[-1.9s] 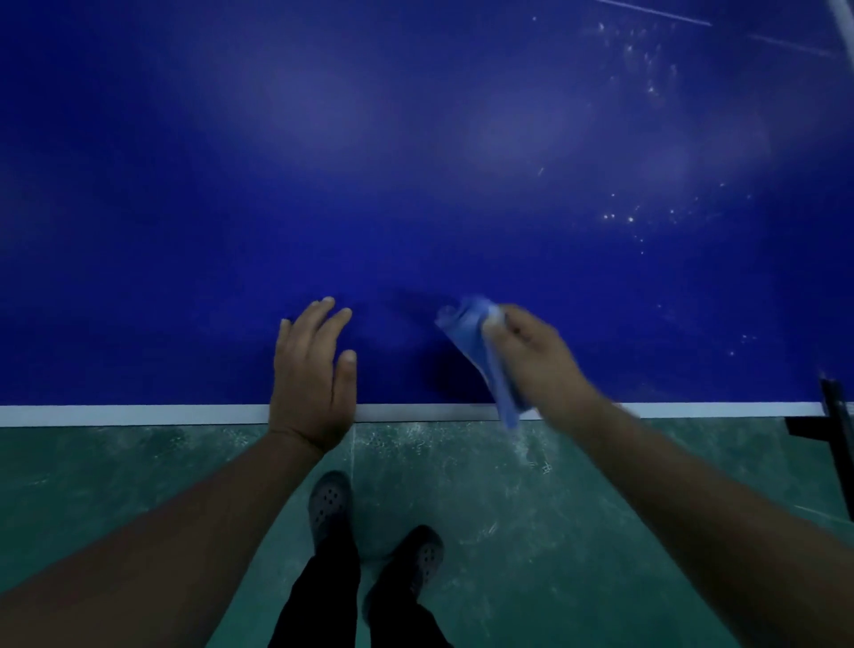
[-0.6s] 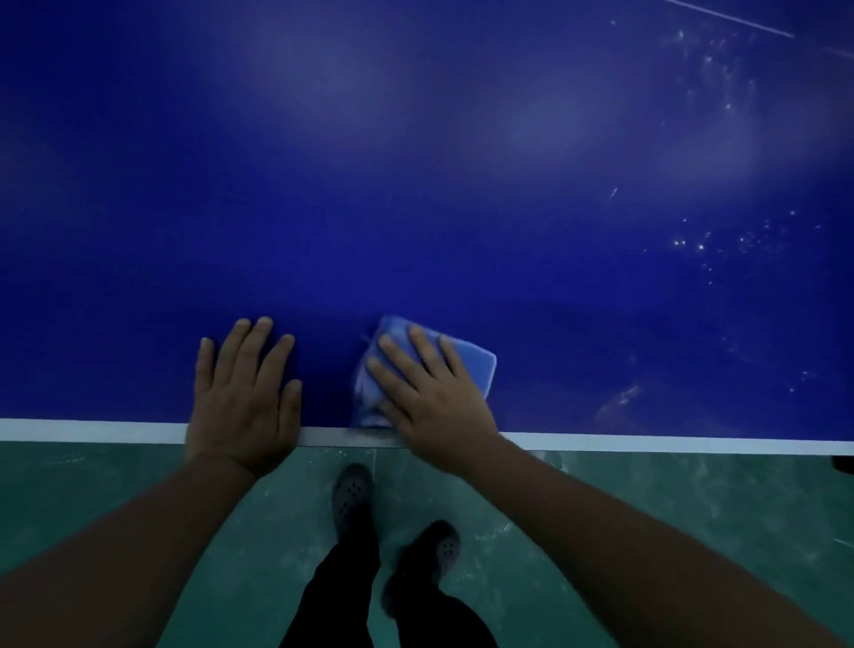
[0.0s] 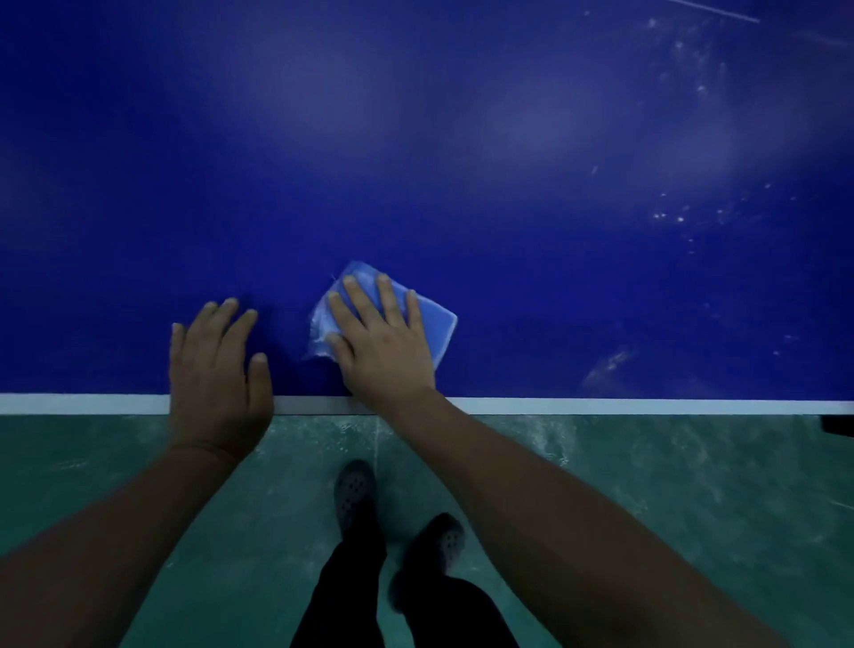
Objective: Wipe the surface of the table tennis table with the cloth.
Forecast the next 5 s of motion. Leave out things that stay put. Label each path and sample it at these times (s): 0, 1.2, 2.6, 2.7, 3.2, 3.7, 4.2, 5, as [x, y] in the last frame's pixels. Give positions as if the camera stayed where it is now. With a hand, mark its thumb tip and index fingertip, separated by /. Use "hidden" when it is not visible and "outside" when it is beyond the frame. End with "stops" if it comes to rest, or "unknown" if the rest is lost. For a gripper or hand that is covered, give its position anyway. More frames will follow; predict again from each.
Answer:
light blue cloth: [379, 323] [590, 324] [519, 49] [549, 23] [568, 9] outside [661, 95] [680, 147]
left hand: [256, 352]/[244, 315] [473, 332]/[465, 301] [507, 119]/[488, 96] [506, 119]/[487, 97] [506, 122]/[485, 100] [507, 121]/[483, 101] [507, 121]/[484, 100] [512, 114]/[489, 91]
right hand: [337, 333]/[340, 293] [558, 327]/[554, 296] [496, 50]/[487, 24] [523, 19]/outside [542, 2]/outside outside [638, 108]/[620, 92] [653, 144]/[649, 122]

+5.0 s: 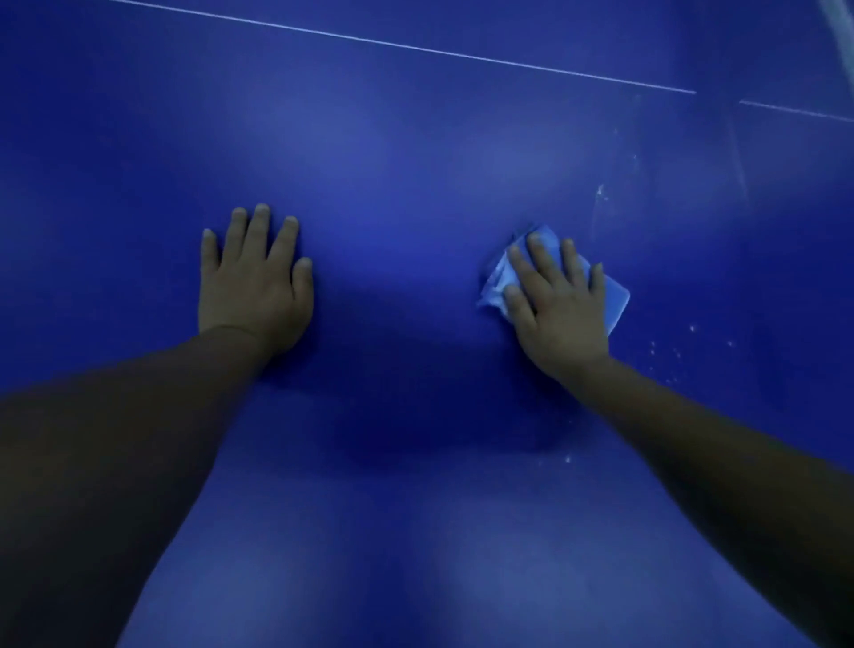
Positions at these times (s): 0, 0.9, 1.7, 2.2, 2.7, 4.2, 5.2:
light blue cloth: [552, 287] [571, 576] [514, 646] [534, 643] [306, 565] outside [279, 600]
left hand: [299, 257]/[282, 219] [284, 635]/[280, 553] [277, 636]/[274, 552] [279, 638]/[276, 553] outside/[177, 626] outside outside
right hand: [513, 286]/[515, 249] [518, 579]/[516, 516] [461, 642]/[475, 574] [480, 639]/[499, 570] [256, 614]/[241, 551] outside [224, 620]/[228, 550]

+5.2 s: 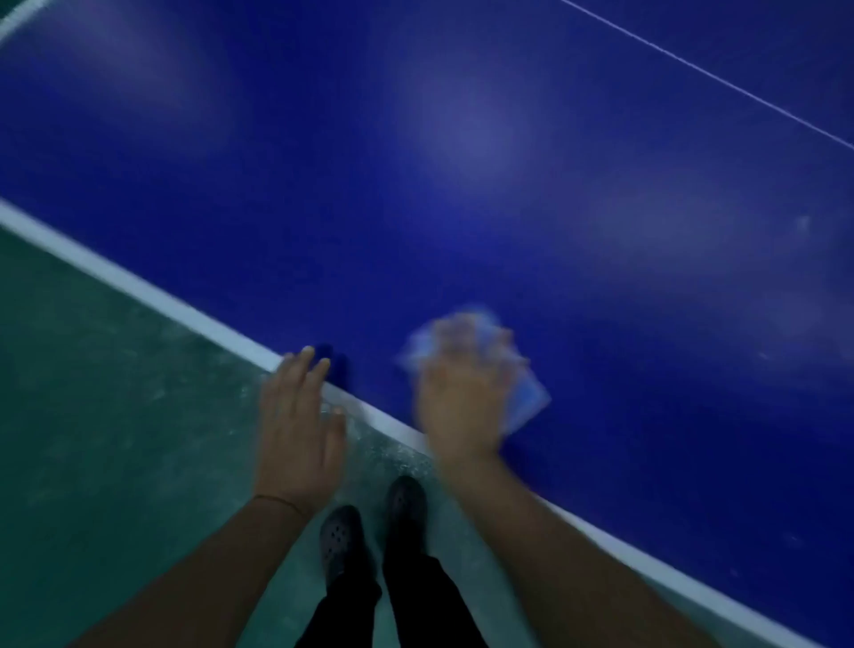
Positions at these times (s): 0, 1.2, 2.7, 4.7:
light blue cloth: [475, 374] [741, 333] [846, 185] [821, 240]
left hand: [331, 403]/[321, 362] [651, 283]/[644, 251] [666, 246]/[658, 213] [671, 237]/[661, 210]
right hand: [436, 367]/[455, 327] [707, 328]/[697, 300] [847, 154]/outside [785, 248]/[778, 212]

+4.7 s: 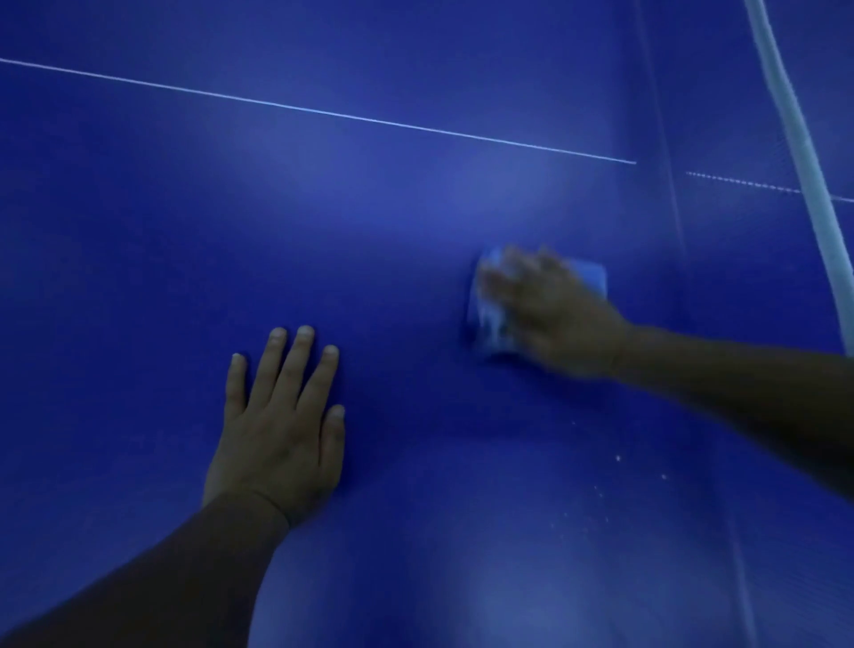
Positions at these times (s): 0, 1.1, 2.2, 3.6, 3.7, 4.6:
light blue cloth: [534, 302] [543, 468] [406, 472] outside outside outside
left hand: [331, 402]/[320, 348] outside/[220, 626] outside outside outside outside
right hand: [501, 323]/[478, 277] [490, 457]/[496, 391] [341, 480]/[350, 406] outside outside outside

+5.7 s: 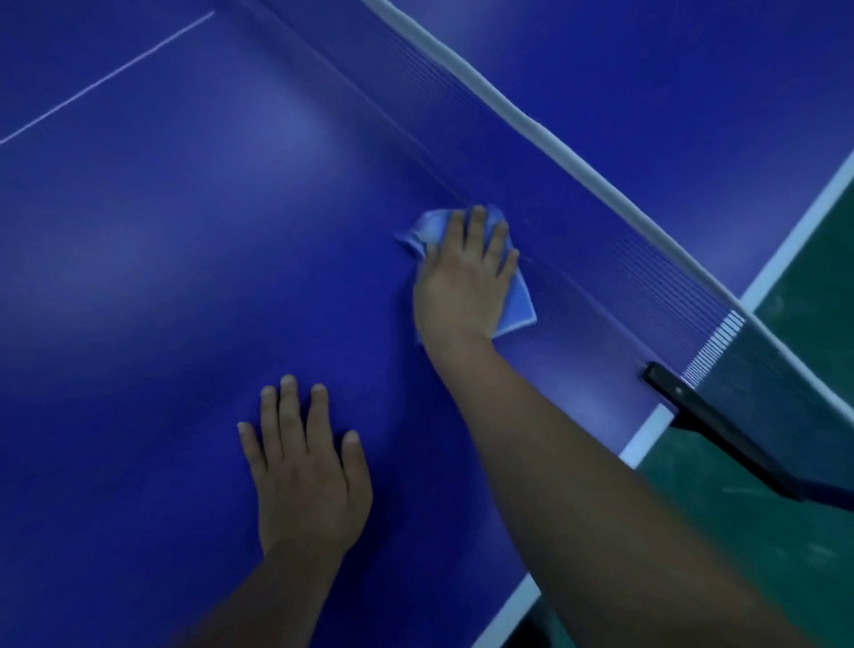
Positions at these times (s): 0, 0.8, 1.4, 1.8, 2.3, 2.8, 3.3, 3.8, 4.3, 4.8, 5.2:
light blue cloth: [468, 270] [643, 447] [605, 421] [617, 445] [545, 433] [476, 240] [289, 109] [199, 85] [248, 187] [16, 296] [182, 228]
left hand: [345, 431]/[310, 389] [347, 429]/[308, 387] [347, 430]/[308, 388] [349, 431]/[310, 388] [342, 427]/[313, 387] [257, 319]/[223, 296] [239, 305]/[209, 288] [240, 304]/[211, 284] [208, 496]/[181, 479] [191, 538]/[142, 533] [199, 532]/[167, 521]
right hand: [433, 247]/[460, 215] [648, 429]/[668, 402] [613, 415]/[618, 385] [617, 424]/[627, 398] [520, 430]/[523, 386] [438, 222]/[451, 191] [246, 111]/[245, 87] [153, 88]/[154, 69] [204, 206]/[192, 178] outside [134, 263]/[118, 234]

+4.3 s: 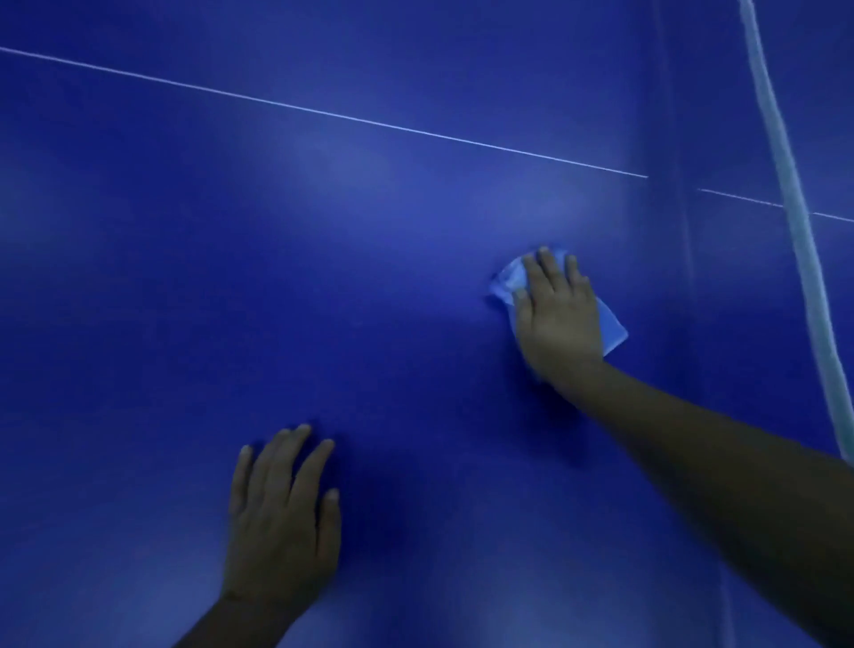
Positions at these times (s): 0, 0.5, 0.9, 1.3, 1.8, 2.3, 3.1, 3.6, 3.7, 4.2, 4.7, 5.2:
light blue cloth: [556, 309] [367, 234] [494, 296] [528, 381] [620, 234] [572, 284] [680, 445] [685, 645] outside outside outside outside
left hand: [328, 487]/[320, 444] [290, 501]/[267, 454] [296, 500]/[281, 457] [306, 508]/[300, 454] [309, 507]/[298, 451] [309, 507]/[298, 451] [312, 504]/[301, 447] [294, 639]/[288, 561] outside/[275, 642] outside outside outside
right hand: [519, 293]/[528, 264] [316, 232]/[317, 208] [447, 288]/[452, 254] [486, 374]/[486, 335] [603, 209]/[626, 196] [545, 265]/[553, 244] [658, 411]/[684, 390] [663, 601]/[694, 572] outside outside outside outside

